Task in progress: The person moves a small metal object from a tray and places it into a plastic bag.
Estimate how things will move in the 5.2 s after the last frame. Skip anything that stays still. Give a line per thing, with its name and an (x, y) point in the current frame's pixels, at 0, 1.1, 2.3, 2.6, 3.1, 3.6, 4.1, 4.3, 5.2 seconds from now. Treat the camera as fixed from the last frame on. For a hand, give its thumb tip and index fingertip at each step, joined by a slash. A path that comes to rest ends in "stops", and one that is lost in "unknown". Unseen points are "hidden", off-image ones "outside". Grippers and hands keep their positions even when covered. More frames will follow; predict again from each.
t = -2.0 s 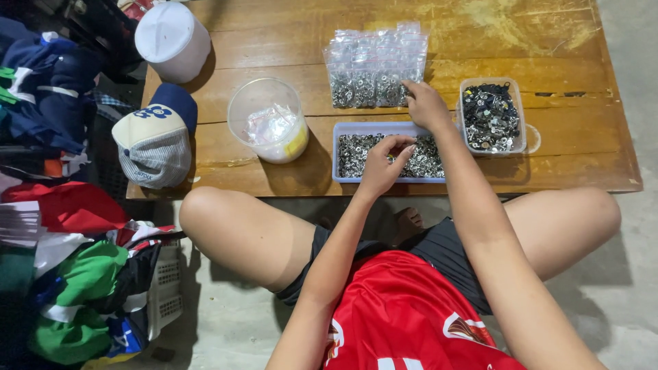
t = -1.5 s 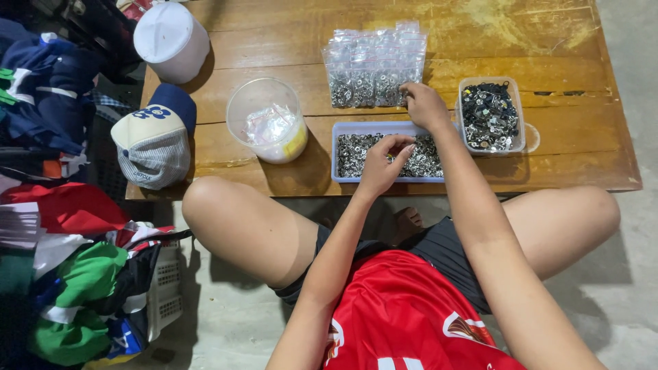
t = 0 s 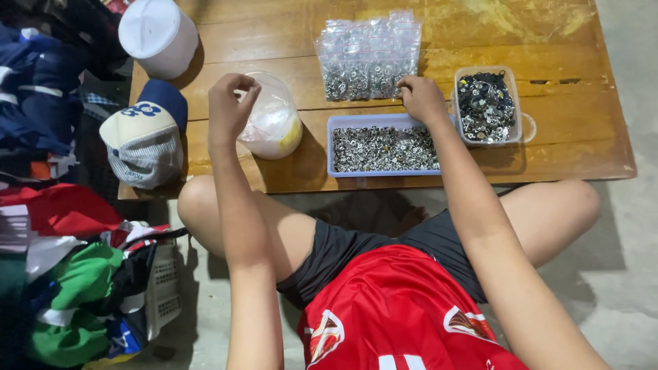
small clear zip bag: (248, 100) (371, 146) (370, 142) (372, 138) (401, 106) (385, 120) (389, 121) (388, 120) (364, 116)
left hand: (260, 87)/(256, 84) (368, 147)/(363, 153) (360, 130)/(357, 131) (366, 137)/(339, 112) (383, 150)/(378, 146) (378, 152)/(382, 138) (374, 150)/(381, 138) (373, 147)/(381, 138) (360, 136)/(354, 120)
right hand: (401, 89)/(395, 87) (376, 142)/(376, 138) (387, 140)/(385, 140) (390, 139)/(387, 135) (411, 126)/(410, 125) (380, 142)/(381, 142) stops

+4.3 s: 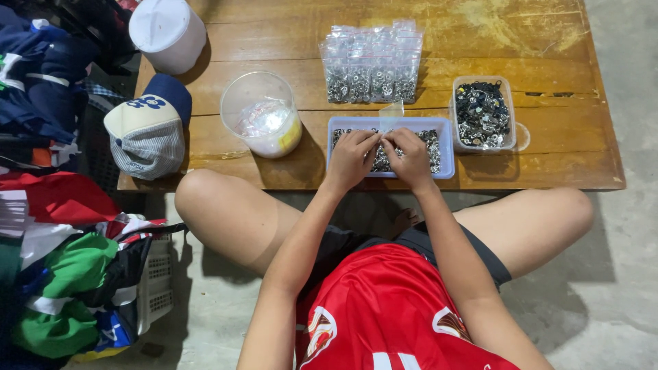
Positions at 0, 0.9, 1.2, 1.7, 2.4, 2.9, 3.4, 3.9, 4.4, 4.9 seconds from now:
small clear zip bag: (390, 118) (367, 112) (376, 118) (381, 118) (381, 117) (382, 115) (374, 137) (374, 141) (383, 144) (383, 144)
left hand: (374, 144)/(382, 136) (362, 131)/(357, 115) (367, 140)/(366, 117) (373, 138)/(374, 125) (367, 135)/(369, 127) (366, 138)/(369, 132) (373, 134)/(362, 106) (357, 122)/(361, 123) (390, 160)/(389, 123) (385, 157)/(384, 126)
right hand: (382, 138)/(381, 139) (379, 141)/(378, 140) (376, 146)/(376, 144) (373, 147)/(378, 139) (377, 145)/(380, 139) (371, 148)/(381, 140) (402, 130)/(397, 127) (390, 135)/(390, 135) (393, 135)/(389, 134) (390, 135)/(391, 127)

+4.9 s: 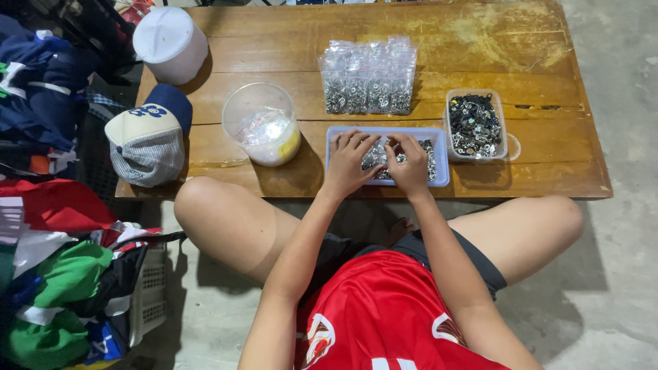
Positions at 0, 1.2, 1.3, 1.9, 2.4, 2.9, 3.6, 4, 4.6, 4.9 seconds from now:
small clear zip bag: (378, 153) (367, 148) (367, 148) (369, 152) (354, 142) (355, 142) (357, 149) (366, 151) stops
left hand: (381, 166)/(380, 137) (374, 156)/(367, 132) (375, 154)/(368, 133) (376, 160)/(376, 133) (372, 144)/(355, 123) (373, 146)/(356, 122) (376, 151)/(362, 128) (381, 158)/(371, 132) stops
right hand: (386, 145)/(386, 137) (374, 157)/(376, 147) (375, 157)/(376, 146) (381, 150)/(379, 152) (372, 159)/(376, 139) (371, 160)/(369, 153) (382, 146)/(382, 136) (385, 136)/(391, 126) (380, 146)/(380, 137) (381, 147)/(375, 140)

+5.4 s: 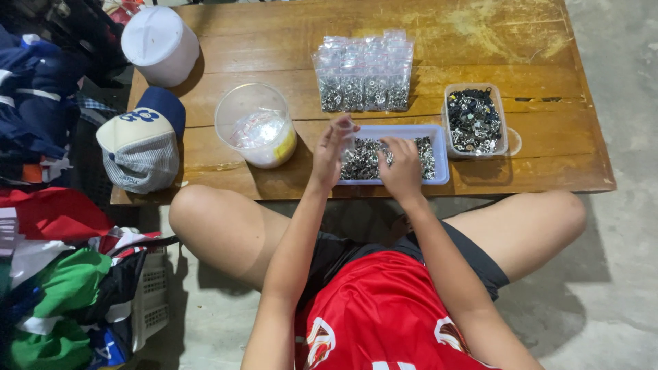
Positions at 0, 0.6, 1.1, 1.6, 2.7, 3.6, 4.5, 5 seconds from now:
small clear zip bag: (342, 137) (330, 137) (331, 137) (333, 133) (349, 139) (367, 152) stops
pinch of small silver metal fasteners: hidden hidden hidden hidden (383, 145) (406, 138) (390, 144) hidden
left hand: (335, 128)/(349, 117) (307, 120)/(338, 110) (312, 120)/(337, 111) (318, 119)/(341, 112) (372, 141)/(356, 117) (385, 159)/(374, 130) stops
right hand: (379, 150)/(379, 139) (364, 162)/(366, 144) (365, 160)/(359, 150) (364, 161)/(362, 150) (375, 146)/(372, 141) (397, 136)/(391, 130) (383, 141)/(376, 140) (388, 139)/(373, 134)

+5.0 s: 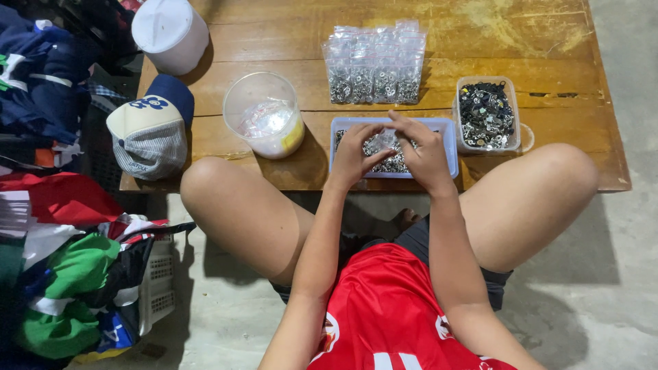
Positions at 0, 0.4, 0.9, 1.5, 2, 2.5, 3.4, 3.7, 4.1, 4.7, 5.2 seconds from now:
small clear zip bag: (379, 143) (342, 131) (342, 131) (347, 129) (348, 127) (349, 127) (356, 126) (380, 138) (388, 145) (392, 145) (378, 139)
pinch of small silver metal fasteners: hidden hidden hidden hidden hidden (384, 155) (390, 138) (413, 132) (418, 128) (409, 133) hidden
left hand: (395, 152)/(386, 127) (323, 115)/(340, 97) (341, 116)/(347, 105) (335, 115)/(349, 103) (335, 116)/(353, 103) (337, 116)/(353, 106) (363, 125)/(364, 107) (393, 140)/(385, 118) (400, 150)/(394, 123) (400, 155)/(399, 128) (397, 141)/(388, 123)
right hand: (399, 132)/(383, 126) (400, 136)/(396, 127) (400, 153)/(408, 139) (383, 161)/(381, 150) (384, 152)/(380, 143) (377, 161)/(375, 152) (396, 127)/(387, 123) (422, 115)/(414, 115) (430, 113)/(419, 110) (426, 115)/(409, 110) (423, 116)/(413, 108)

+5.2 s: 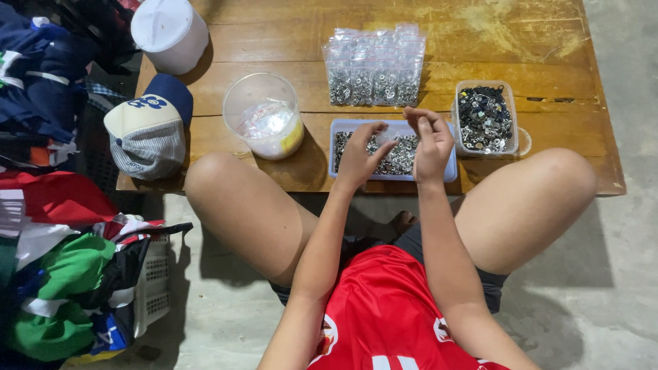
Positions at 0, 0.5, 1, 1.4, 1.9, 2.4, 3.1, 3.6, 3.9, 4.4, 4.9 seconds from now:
small clear zip bag: (378, 141) (372, 140) (408, 123) (405, 118) (404, 120) (407, 128) (381, 138) (381, 135) (378, 138) (375, 148) (378, 142)
left hand: (397, 144)/(388, 125) (388, 139)/(366, 129) (409, 240)/(409, 210) (388, 295)/(396, 267) (392, 274)/(390, 261) (381, 163)/(375, 146) (383, 147)/(375, 144) (383, 146)/(377, 141) (387, 145)/(377, 138) (386, 140)/(392, 134) (362, 125)/(387, 113)
right hand: (423, 118)/(414, 110) (371, 154)/(370, 147) (397, 133)/(398, 118) (391, 133)/(393, 116) (388, 135)/(387, 117) (388, 142)/(395, 131) (379, 153)/(384, 145) (381, 152)/(381, 135) (380, 151)/(381, 136) (372, 167)/(371, 156) (372, 151)/(374, 147)

